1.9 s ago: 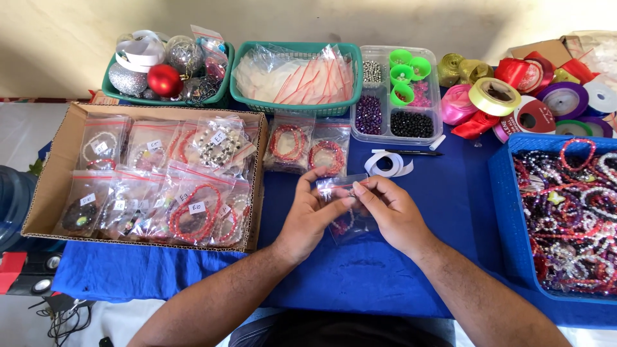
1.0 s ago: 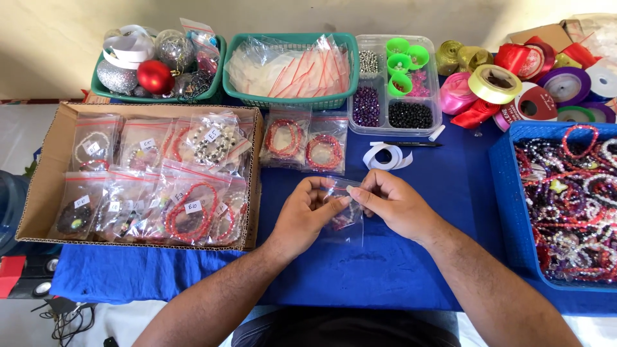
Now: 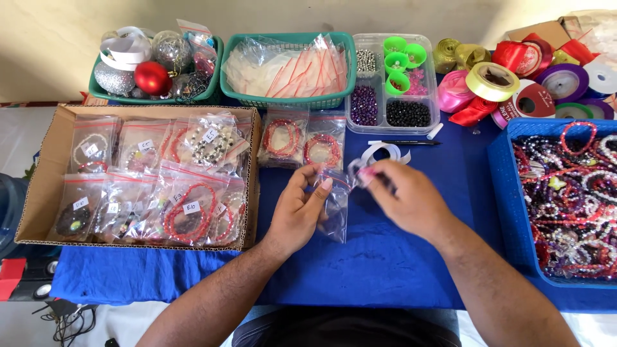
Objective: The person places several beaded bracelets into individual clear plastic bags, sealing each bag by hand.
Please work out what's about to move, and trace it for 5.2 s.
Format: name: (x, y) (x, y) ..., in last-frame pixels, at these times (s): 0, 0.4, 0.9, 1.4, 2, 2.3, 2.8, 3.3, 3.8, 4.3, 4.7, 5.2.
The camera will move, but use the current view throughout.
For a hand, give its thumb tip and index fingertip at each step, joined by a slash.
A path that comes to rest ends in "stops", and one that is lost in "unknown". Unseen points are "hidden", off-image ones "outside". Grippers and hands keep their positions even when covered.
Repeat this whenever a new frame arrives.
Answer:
clear zip bag with red seal: (331, 205) (345, 218) (354, 227) (356, 228) (346, 221) (351, 208) (350, 203) (346, 210) (345, 212) stops
white bead bracelet with pink charm: (359, 173) (368, 178) (355, 206) (352, 219) (337, 227) (343, 224) (342, 216) (339, 229) stops
left hand: (327, 186)/(322, 169) (338, 194)/(347, 177) (352, 217)/(353, 188) (359, 227)/(360, 193) (351, 210)/(347, 181) (359, 224)/(357, 198) (354, 212)/(349, 192) (331, 184)/(337, 190) (330, 188)/(333, 190) (333, 189)/(335, 193) (338, 193)/(342, 196) (337, 191)/(345, 197)
right hand: (363, 187)/(366, 178) (390, 171)/(378, 177) (371, 205)/(368, 200) (370, 219)/(367, 208) (365, 224)/(349, 211) (375, 194)/(362, 169) (371, 183)/(367, 191) (369, 186)/(369, 189) (369, 191)/(372, 196) (364, 196)/(364, 201) (363, 199)/(363, 202) (359, 198)/(360, 200)

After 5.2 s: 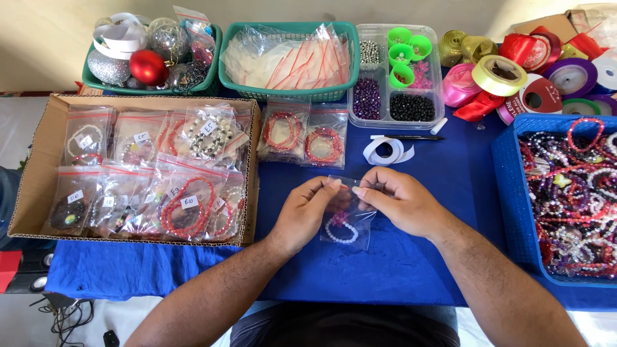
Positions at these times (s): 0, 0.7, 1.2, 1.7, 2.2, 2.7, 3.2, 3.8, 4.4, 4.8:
clear zip bag with red seal: (346, 212) (346, 218) (348, 220) (347, 197) (385, 152) (374, 148) (320, 141) stops
white bead bracelet with pink charm: (341, 228) (339, 232) (340, 234) (343, 215) (376, 168) (364, 160) (315, 147) stops
left hand: (336, 187)/(345, 193) (340, 188)/(349, 195) (339, 190)/(347, 195) (318, 170)/(333, 175) (336, 197)/(335, 180) (333, 200)/(324, 168) (336, 207)/(324, 177) (336, 208)/(323, 174) (336, 208)/(325, 175) (337, 209)/(314, 161)
right hand: (359, 194)/(360, 196) (354, 196)/(356, 200) (358, 198)/(381, 207) (362, 204)/(378, 182) (398, 158)/(410, 150) (386, 149)/(390, 143) (328, 143)/(329, 130) (330, 154)/(313, 135) (331, 150)/(316, 131) (336, 148)/(322, 127)

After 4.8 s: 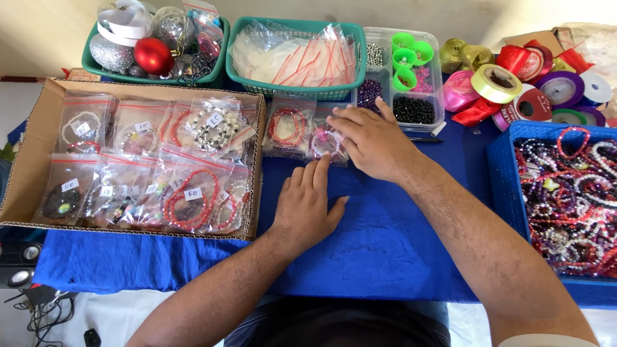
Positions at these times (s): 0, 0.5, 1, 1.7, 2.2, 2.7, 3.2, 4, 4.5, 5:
dark purple and white bead bracelet: hidden hidden hidden (570, 142) (357, 182) (347, 200) (350, 201) (352, 197) (364, 175) (362, 186)
clear zip bag with red seal: hidden hidden hidden hidden hidden hidden hidden (362, 144) (349, 201) (353, 217)
left hand: (344, 201)/(323, 153) (347, 200)/(337, 169) (357, 207)/(347, 204) (354, 205)/(348, 195) (348, 188)/(342, 182) (345, 184)/(323, 180) (292, 75)/(265, 68) (355, 156)/(352, 131) (351, 199)/(350, 201) (362, 217)/(355, 211)
right hand: (344, 142)/(331, 120) (368, 154)/(362, 129) (539, 170)/(540, 165) (576, 148)/(592, 144) (362, 180)/(366, 175) (350, 195)/(361, 189) (353, 196)/(366, 188) (359, 189)/(367, 183) (377, 165)/(374, 161) (384, 167)/(376, 168)

